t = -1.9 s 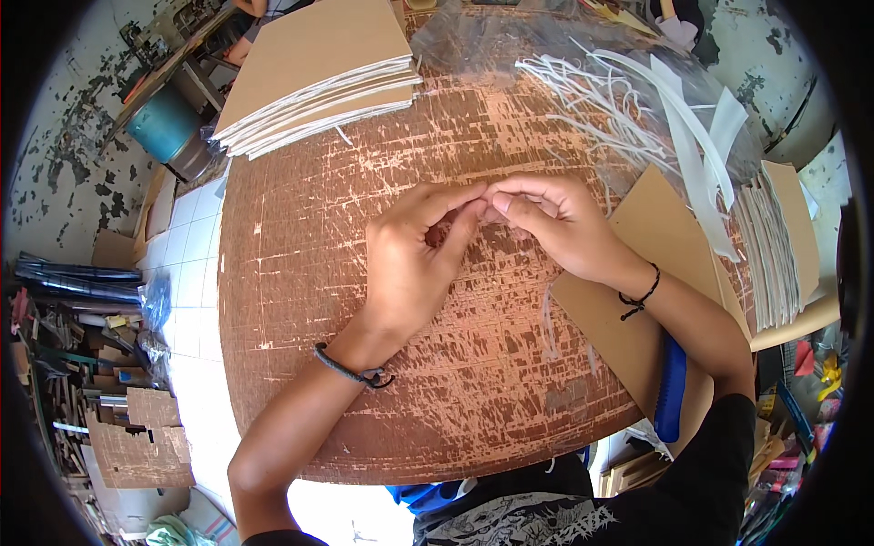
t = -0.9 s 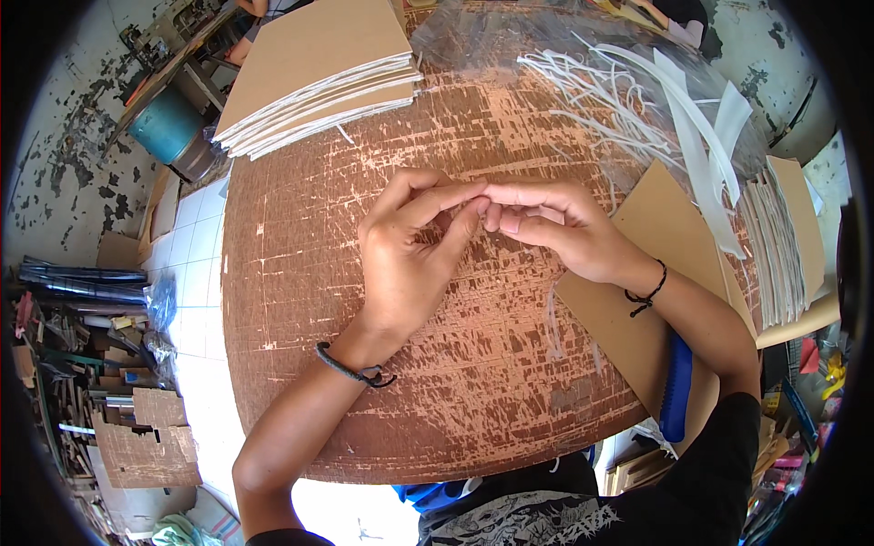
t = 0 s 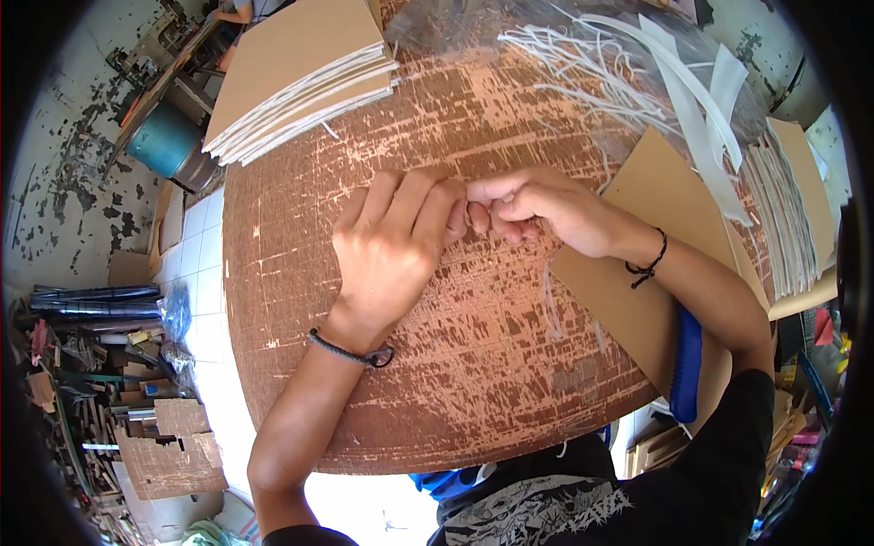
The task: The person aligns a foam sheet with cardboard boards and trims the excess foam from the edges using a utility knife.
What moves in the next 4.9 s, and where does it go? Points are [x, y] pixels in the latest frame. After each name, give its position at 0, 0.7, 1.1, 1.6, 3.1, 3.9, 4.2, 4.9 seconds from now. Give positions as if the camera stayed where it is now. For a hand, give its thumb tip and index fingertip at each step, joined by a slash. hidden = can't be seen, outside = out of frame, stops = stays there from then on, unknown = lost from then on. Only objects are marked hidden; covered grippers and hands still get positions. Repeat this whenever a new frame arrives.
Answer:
left hand: [452, 204]/[446, 192] [439, 185]/[437, 176] [450, 201]/[454, 182] [452, 199]/[450, 187] [446, 204]/[446, 197] [451, 205]/[444, 195] [449, 207]/[444, 195] [456, 201]/[444, 192]
right hand: [503, 204]/[466, 224] [510, 191]/[451, 186] [503, 187]/[456, 183] [496, 200]/[453, 202] [491, 203]/[472, 226] [487, 204]/[455, 206] [490, 198]/[453, 197] [495, 187]/[453, 180]

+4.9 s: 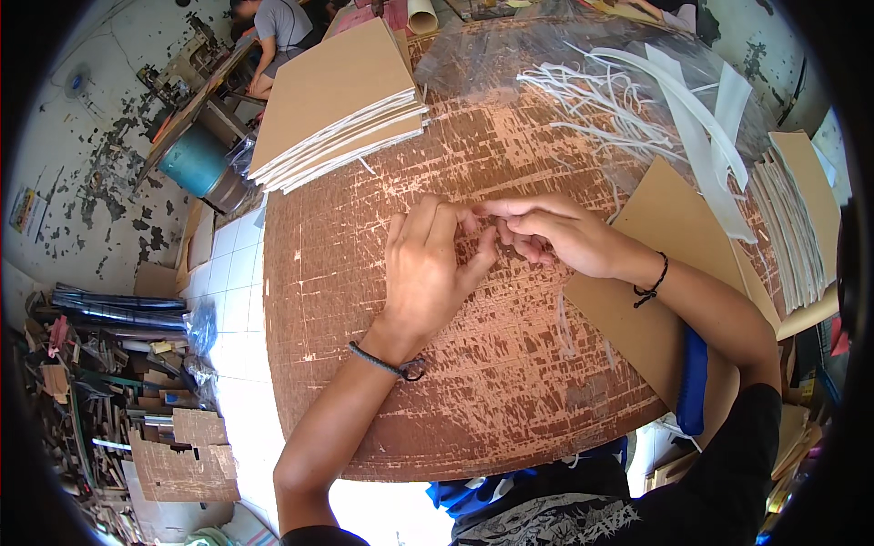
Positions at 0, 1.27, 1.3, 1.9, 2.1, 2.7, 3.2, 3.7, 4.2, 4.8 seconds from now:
left hand: [481, 232]/[470, 224] [489, 246]/[485, 234] [492, 249]/[488, 236] [478, 231]/[477, 215] [474, 232]/[471, 221] [477, 235]/[473, 217] [483, 242]/[472, 241] [462, 220]/[449, 205] [391, 134]/[358, 80] [387, 113]/[366, 88]
right hand: [515, 219]/[478, 212] [512, 208]/[477, 209] [514, 201]/[478, 200] [562, 154]/[475, 207] [570, 157]/[473, 223] [563, 176]/[473, 226] [499, 222]/[479, 220] [487, 215]/[488, 238] [483, 264]/[495, 270] [492, 273]/[499, 279]

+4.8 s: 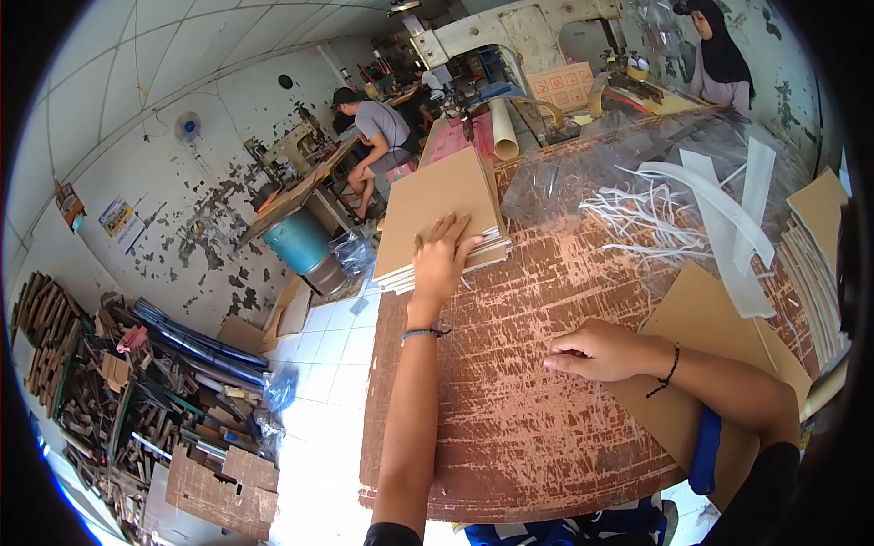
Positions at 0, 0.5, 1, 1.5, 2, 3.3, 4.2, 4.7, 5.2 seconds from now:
foam-backed brown cardboard sheet: [434, 209] [406, 161] [338, 185] [522, 195] [520, 200] [424, 313] [468, 281] [481, 277] [487, 284]
left hand: [480, 240]/[463, 217] [382, 210]/[382, 204] [254, 257]/[269, 236] [365, 199]/[388, 195] [355, 202]/[375, 196] [288, 257]/[295, 274] [290, 206]/[300, 203] [527, 214]/[525, 176] [522, 212]/[533, 181]
right hand: [548, 366]/[556, 372] [551, 367]/[556, 369] [554, 361]/[560, 366] [564, 292]/[561, 298] [561, 295]/[561, 304] [568, 299]/[568, 285] [553, 388]/[556, 367] [551, 364]/[571, 347] [559, 323]/[559, 250]

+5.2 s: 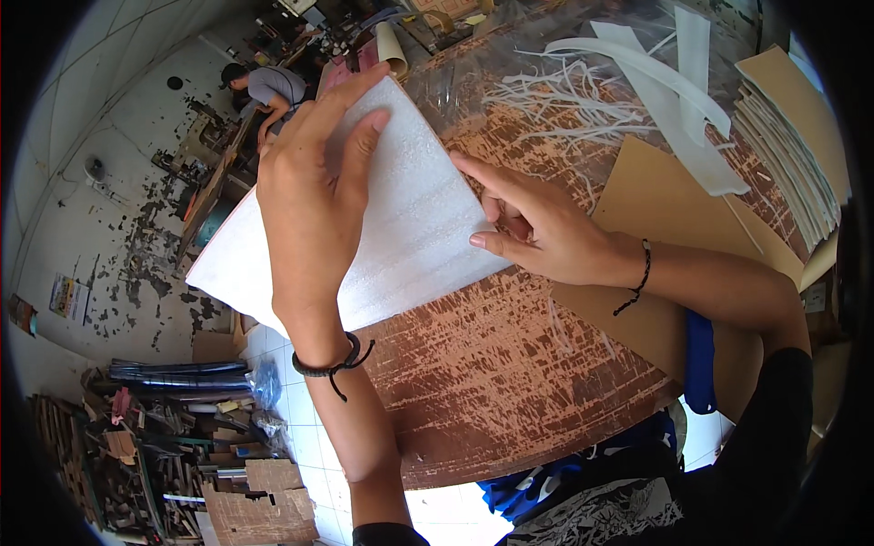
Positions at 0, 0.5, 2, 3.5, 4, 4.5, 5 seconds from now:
foam-backed brown cardboard sheet: [376, 218] [376, 228] [350, 233] [346, 223] [345, 230] [351, 203] [307, 210]
left hand: [381, 120]/[385, 78] [419, 161]/[381, 70] [244, 233]/[235, 216] [219, 276]/[209, 258] [199, 293]/[204, 275] [258, 230]/[233, 211] [202, 238]/[200, 232]
right hand: [480, 240]/[453, 153] [485, 221]/[466, 176] [498, 271]/[496, 255] [519, 193]/[509, 173] [521, 202]/[513, 184] [507, 208]/[500, 189] [480, 223]/[475, 212]

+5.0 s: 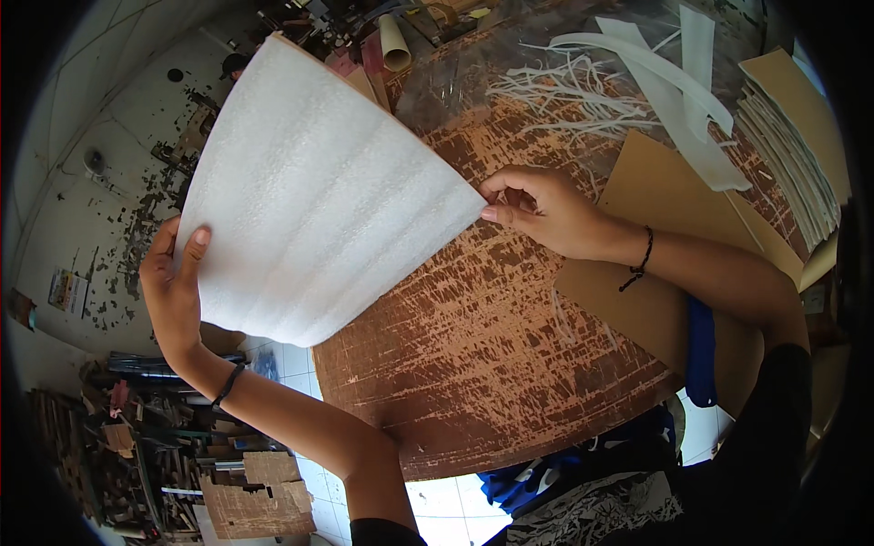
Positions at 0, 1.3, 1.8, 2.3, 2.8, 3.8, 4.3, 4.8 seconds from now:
foam-backed brown cardboard sheet: [311, 198] [330, 139] [334, 123] [362, 112] [283, 131] [475, 314] [461, 327] [451, 354]
left hand: [204, 227]/[201, 221] [195, 148]/[216, 153] [209, 144]/[230, 142] [228, 131]/[244, 131] [232, 238]/[214, 212] [308, 295]/[323, 224] [472, 156]/[454, 162] [455, 215]/[453, 204]
right hand: [484, 214]/[479, 203] [486, 242]/[468, 214] [487, 212]/[486, 202] [487, 211]/[482, 188] [495, 188]/[497, 177] [505, 171]/[501, 151] [498, 170]/[493, 141] [489, 217]/[482, 205]

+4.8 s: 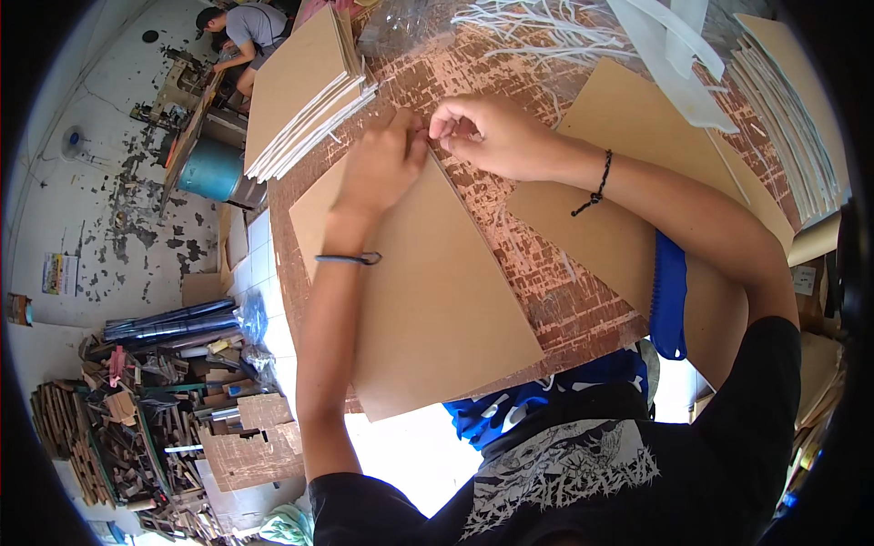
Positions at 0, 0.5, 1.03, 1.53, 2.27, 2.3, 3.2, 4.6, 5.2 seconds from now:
left hand: [416, 138]/[414, 128] [408, 134]/[402, 121] [416, 138]/[405, 121] [430, 148]/[405, 128] [426, 144]/[402, 111] [428, 145]/[403, 111] [417, 137]/[407, 122] [410, 140]/[399, 120] [416, 138]/[404, 116]
right hand: [448, 139]/[441, 128] [464, 171]/[454, 156] [457, 170]/[455, 159] [451, 190]/[456, 164] [446, 178]/[450, 152] [447, 177]/[451, 151] [459, 168]/[460, 161] [455, 175]/[454, 164] [461, 171]/[459, 160]

